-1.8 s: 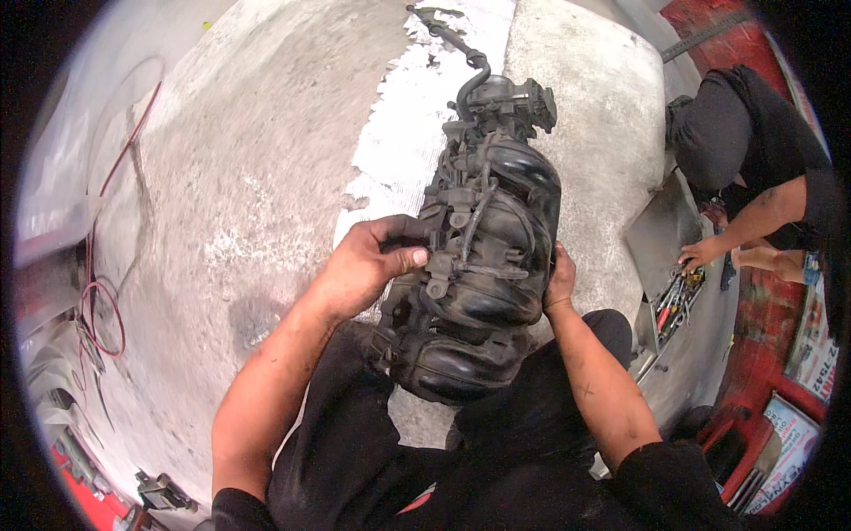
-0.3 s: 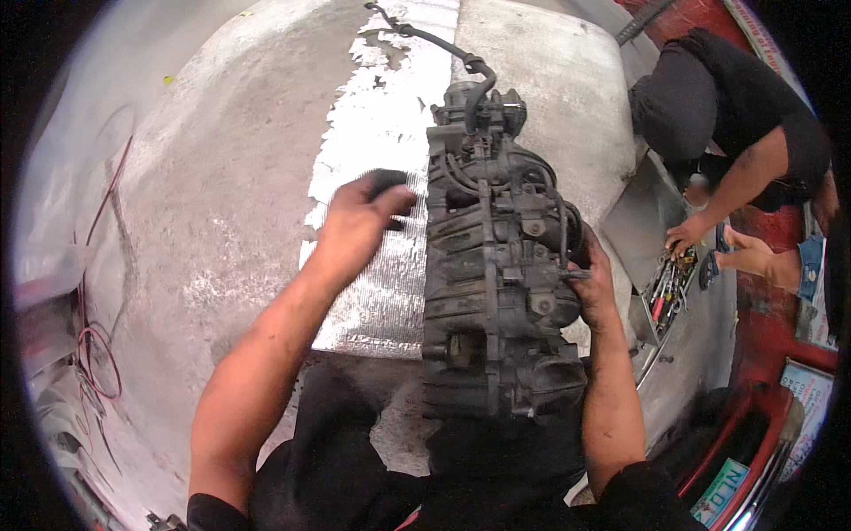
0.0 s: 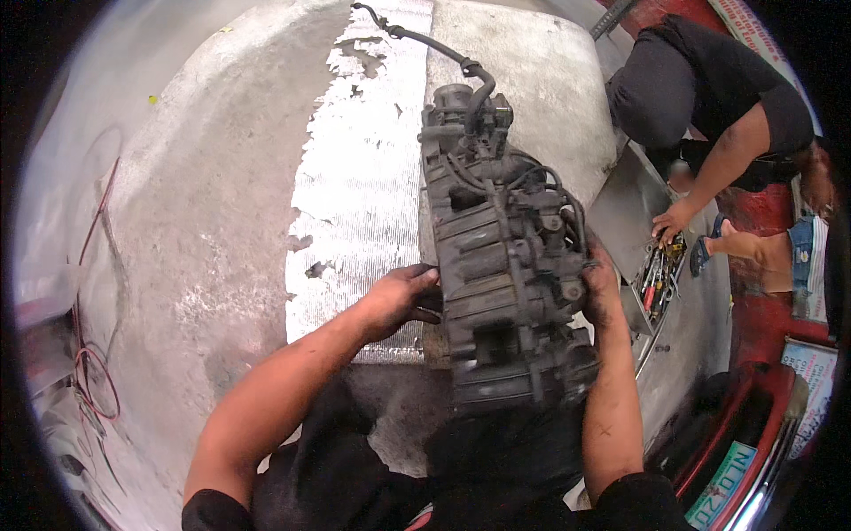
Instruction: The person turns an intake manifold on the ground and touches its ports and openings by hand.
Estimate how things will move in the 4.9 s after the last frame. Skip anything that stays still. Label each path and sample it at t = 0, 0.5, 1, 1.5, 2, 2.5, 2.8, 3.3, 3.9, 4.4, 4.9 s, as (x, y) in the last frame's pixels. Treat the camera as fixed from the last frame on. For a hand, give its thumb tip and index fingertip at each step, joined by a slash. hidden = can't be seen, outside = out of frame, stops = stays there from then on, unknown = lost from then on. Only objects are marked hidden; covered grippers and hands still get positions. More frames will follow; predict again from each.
black intake manifold with hose: (505, 259) (537, 261) (532, 263) (524, 257) (506, 253) (502, 251) (514, 254) (531, 251) (536, 257) (545, 252) (547, 254)
left hand: (432, 267)/(441, 274) (483, 264)/(486, 273) (476, 231)/(483, 250) (464, 235)/(471, 247) (442, 241)/(453, 247) (437, 244)/(450, 247) (449, 240)/(463, 249) (493, 232)/(495, 246) (498, 251)/(476, 242) (483, 280)/(513, 228) (482, 284)/(516, 233)
right hand: (571, 257)/(565, 223) (610, 253)/(595, 246) (607, 257)/(595, 244) (586, 265)/(584, 232) (568, 264)/(568, 232) (558, 260)/(564, 229) (581, 257)/(575, 233) (604, 261)/(592, 260) (620, 268)/(606, 267) (618, 274)/(607, 271) (631, 277)/(615, 271)

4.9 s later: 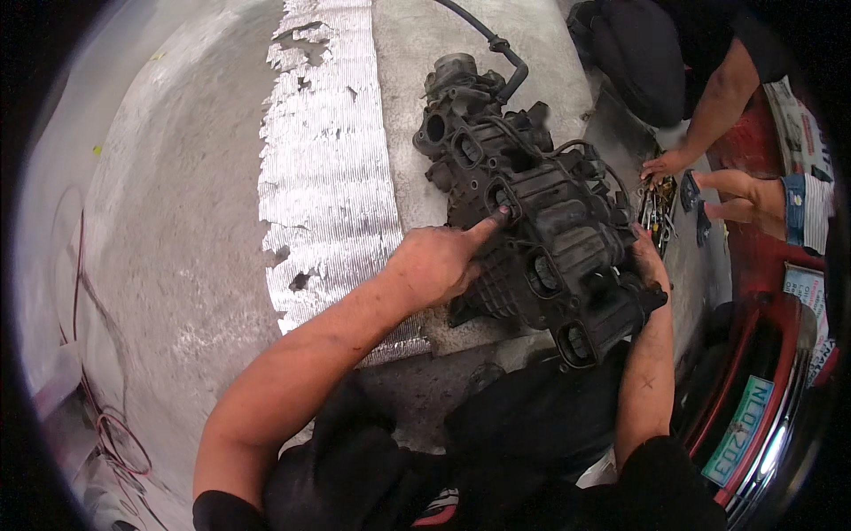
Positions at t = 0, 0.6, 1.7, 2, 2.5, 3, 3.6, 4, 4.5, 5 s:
black intake manifold with hose: (535, 219) (531, 220) (528, 211) (532, 213) (529, 216) (526, 213) (519, 226) (514, 246) (517, 235) (518, 225)
left hand: (473, 267)/(499, 206) (463, 257)/(494, 199) (468, 263)/(490, 202) (458, 270)/(492, 208) (336, 191)/(330, 156) (305, 170)/(291, 142) stops
right hand: (625, 226)/(607, 223) (612, 232)/(602, 226) (618, 228)/(599, 223) (621, 225)/(603, 221) (621, 236)/(613, 216) (610, 241)/(622, 219) (584, 270)/(613, 244) (587, 319)/(624, 279) (598, 274)/(623, 242) (606, 225)/(618, 207)

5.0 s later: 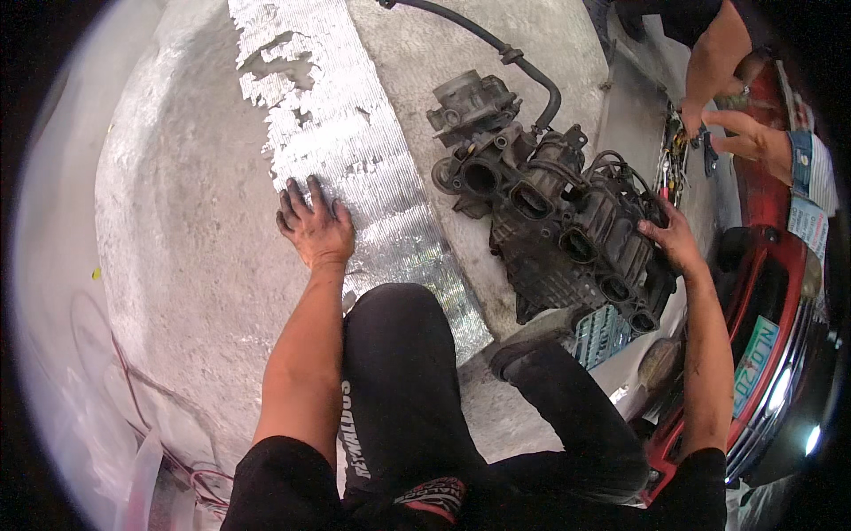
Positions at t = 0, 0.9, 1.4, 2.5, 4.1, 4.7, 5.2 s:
black intake manifold with hose: (558, 219) (565, 206) (566, 200) (553, 216) (579, 202) (567, 196) (562, 204)
right hand: (639, 223)/(648, 196) (649, 203)/(653, 185) (645, 187)/(651, 181) (639, 214)/(659, 206) (650, 193)/(653, 183) (645, 184)/(645, 178) (639, 188)/(648, 181)

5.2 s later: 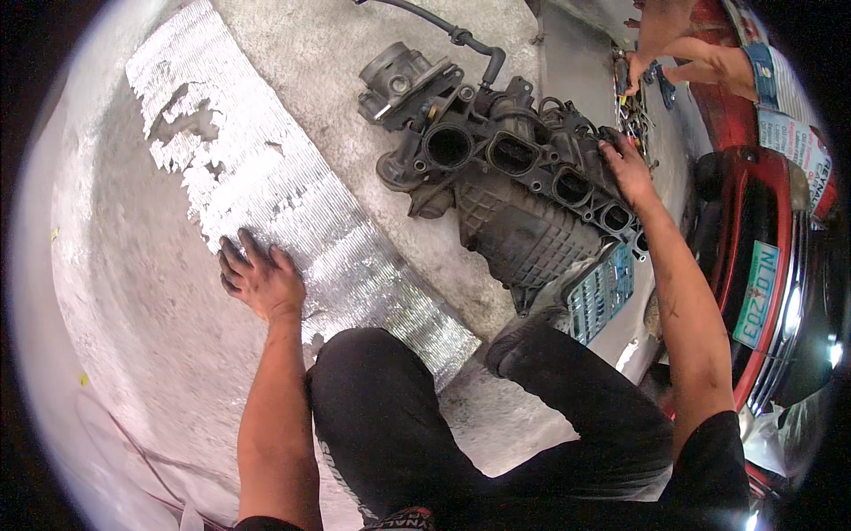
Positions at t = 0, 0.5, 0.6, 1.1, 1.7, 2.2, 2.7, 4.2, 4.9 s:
black intake manifold with hose: (519, 179) (514, 199) (514, 202) (508, 204) (508, 203) (509, 201) (508, 194) (508, 185) (500, 202)
right hand: (600, 142)/(608, 132) (602, 167)/(621, 149) (603, 172)/(624, 152) (602, 182)/(629, 166) (603, 179)/(628, 161) (603, 180)/(628, 160) (598, 165)/(622, 146) (595, 131)/(606, 107) (587, 151)/(599, 122)

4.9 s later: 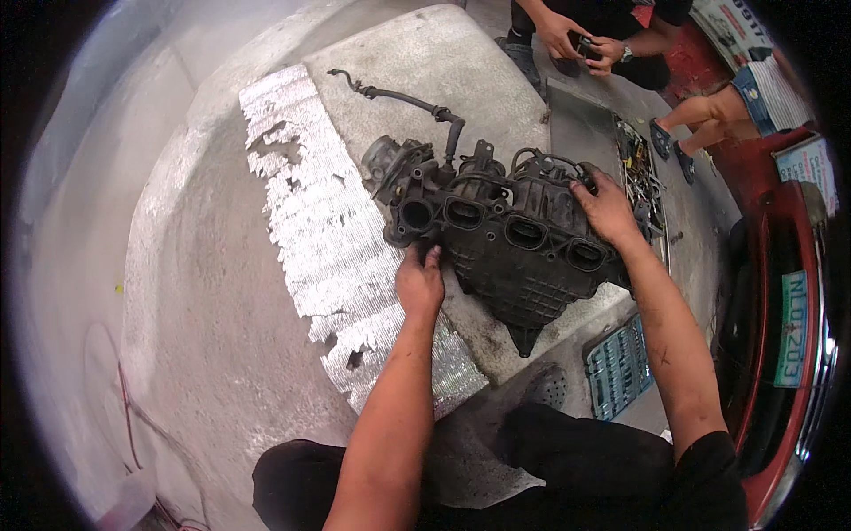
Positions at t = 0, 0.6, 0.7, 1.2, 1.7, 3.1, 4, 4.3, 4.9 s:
black intake manifold with hose: (505, 232) (499, 240) (503, 237) (503, 232) (510, 233) (502, 236) (491, 242) (491, 242) (496, 221)
left hand: (434, 245)/(425, 242) (421, 249)/(415, 252) (425, 246)/(419, 248) (408, 277)/(402, 266) (443, 237)/(433, 232) (437, 236)/(427, 243) (423, 247)/(422, 249) (422, 254)/(420, 252) (448, 222)/(435, 230)
right hand: (575, 184)/(587, 165) (572, 195)/(588, 169) (575, 192)/(592, 167) (582, 180)/(596, 164) (585, 182)/(594, 165) (581, 187)/(591, 167) (576, 205)/(591, 176) (576, 207)/(593, 177) (506, 163)/(529, 147)

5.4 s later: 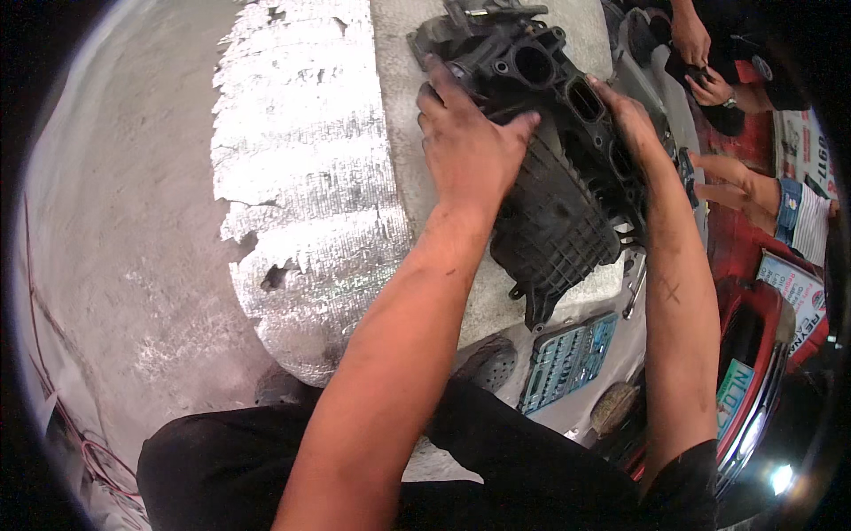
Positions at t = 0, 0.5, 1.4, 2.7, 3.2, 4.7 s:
black intake manifold with hose: (548, 153) (550, 150) (538, 178) (526, 177) (532, 170) (535, 187)
left hand: (518, 115)/(427, 62) (522, 102)/(432, 50) (459, 146)/(438, 129) (441, 142)/(419, 146) (446, 141)/(425, 141) (403, 149)/(394, 140)
right hand: (592, 79)/(593, 99) (591, 74)/(587, 93) (565, 131)/(575, 117) (552, 104)/(562, 103) (554, 99)/(565, 101) (501, 126)/(521, 100)

